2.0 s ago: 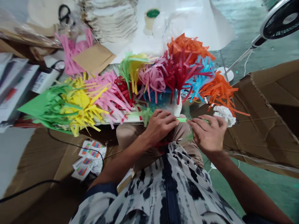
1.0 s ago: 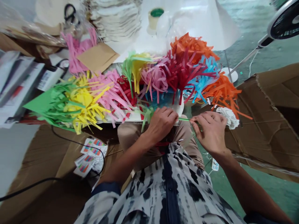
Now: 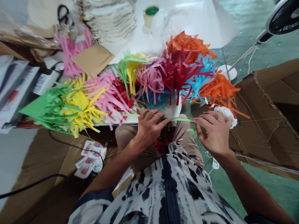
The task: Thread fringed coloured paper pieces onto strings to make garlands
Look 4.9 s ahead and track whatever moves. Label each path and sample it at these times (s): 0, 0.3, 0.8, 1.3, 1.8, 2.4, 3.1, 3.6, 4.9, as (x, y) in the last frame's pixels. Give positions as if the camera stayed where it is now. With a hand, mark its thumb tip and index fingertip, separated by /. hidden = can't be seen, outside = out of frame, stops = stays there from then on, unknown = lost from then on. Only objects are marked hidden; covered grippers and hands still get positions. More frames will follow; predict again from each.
green fringed paper tassel: (164, 119) (156, 117) (153, 122) (159, 146) (169, 141) (172, 132) (150, 123) (154, 113) (151, 119)
left hand: (164, 121)/(172, 119) (175, 128)/(180, 122) (177, 131)/(180, 128) (182, 138)/(179, 133) (183, 126)/(179, 125) (183, 121)/(177, 117) (159, 105)/(158, 99) (157, 100)/(160, 105) (159, 109)/(161, 113)
right hand: (196, 121)/(192, 120) (192, 125)/(189, 122) (188, 132)/(179, 131) (189, 131)/(182, 129) (181, 117)/(181, 121) (182, 110)/(180, 111) (158, 73)/(157, 77) (148, 55)/(150, 49) (167, 102)/(171, 98)

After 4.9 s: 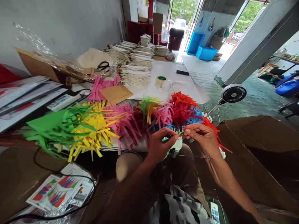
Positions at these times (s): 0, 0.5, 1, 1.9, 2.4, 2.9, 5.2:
green fringed paper tassel: (171, 142) (169, 143) (170, 148) (171, 156) (191, 135) (143, 87) (142, 105)
left hand: (178, 135)/(178, 139) (178, 136)/(180, 139) (179, 135)/(176, 135) (187, 142)/(186, 146) (186, 150)/(186, 153) (187, 152)/(186, 153) (191, 147)/(187, 152)
right hand: (185, 131)/(185, 129) (180, 136)/(181, 134) (179, 135)/(178, 134) (189, 137)/(189, 139) (203, 120)/(202, 126) (140, 106)/(132, 103) unknown

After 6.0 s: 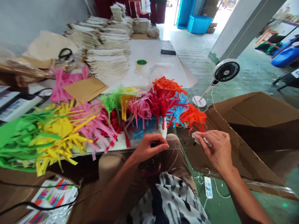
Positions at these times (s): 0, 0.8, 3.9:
left hand: (169, 146)/(166, 148) (128, 219)/(136, 217) (126, 210)/(126, 209)
right hand: (198, 136)/(198, 137) (150, 174)/(145, 172) unknown

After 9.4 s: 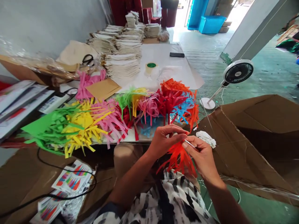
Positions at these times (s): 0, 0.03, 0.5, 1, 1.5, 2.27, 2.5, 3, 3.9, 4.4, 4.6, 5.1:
white garland string: (190, 144) (189, 144) (189, 140) (191, 140) (189, 137) (184, 136) (184, 135) (189, 139) (198, 128) (199, 128) (194, 124) (205, 123)
orange fringed paper tassel: (179, 154) (179, 154) (176, 155) (177, 150) (174, 152) (171, 151) (171, 151) (173, 149) (176, 152) (178, 149) (179, 148) (176, 141)
blue fringed paper tassel: (181, 110) (181, 110) (181, 110) (181, 110) (181, 110) (181, 110) (181, 110) (181, 110) (181, 110) (187, 105) (186, 104) (183, 120)
left hand: (188, 135)/(188, 134) (188, 135)/(188, 134) (185, 134)/(186, 130) (183, 137)/(186, 131) (183, 135)/(180, 135) (181, 132)/(177, 132) (184, 135)/(178, 133) (186, 141)/(181, 127) (184, 128)/(184, 130) (182, 113)/(184, 115) (185, 103)/(182, 101) (196, 111)/(192, 110)
right hand: (182, 143)/(181, 141) (182, 143)/(181, 141) (184, 140)/(181, 139) (185, 136)/(184, 135) (184, 132)/(182, 135) (187, 137)/(188, 129) (187, 137)/(188, 128) (182, 137)/(181, 139) (199, 128)/(196, 135) (202, 129)/(200, 134) (197, 121)/(194, 127) (208, 121)/(203, 122)

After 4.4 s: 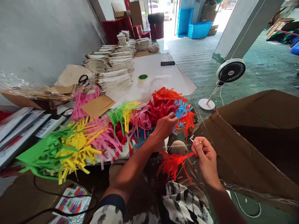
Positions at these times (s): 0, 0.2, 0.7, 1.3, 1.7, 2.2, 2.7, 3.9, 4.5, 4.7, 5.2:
white garland string: (192, 139) (187, 135) (196, 135) (185, 144) (183, 143) (175, 144) (176, 144) (179, 141) (179, 143) (186, 143) (182, 148)
orange fringed paper tassel: (174, 164) (174, 163) (169, 157) (166, 174) (165, 168) (165, 171) (166, 171) (175, 171) (176, 170) stops
blue fringed paper tassel: (180, 114) (178, 114) (173, 134) (171, 154) (169, 148) (165, 151) (165, 155) (164, 172) (168, 169) (170, 170) (173, 162)
dark red fringed paper tassel: (161, 111) (161, 111) (161, 111) (161, 111) (161, 111) (161, 111) (161, 111) (161, 111) (166, 112) (166, 111) (164, 164)
left hand: (176, 123)/(178, 125) (176, 113)/(173, 111) (182, 125)/(180, 123) (180, 150)/(177, 148) (176, 148)/(171, 146) (167, 139)/(169, 145) (169, 142)/(170, 147) (165, 142)/(166, 144) (167, 106)/(169, 102) (164, 101)/(165, 92) (179, 152)/(179, 146)
right hand: (195, 141)/(194, 146) (189, 133)/(188, 138) (198, 133)/(195, 134) (178, 143)/(177, 144) (175, 141)/(175, 144) (176, 146)/(176, 133) (175, 145)/(175, 132) (179, 141)/(178, 142) (178, 144)/(177, 147) (185, 146)/(182, 148) (180, 144)/(179, 144)

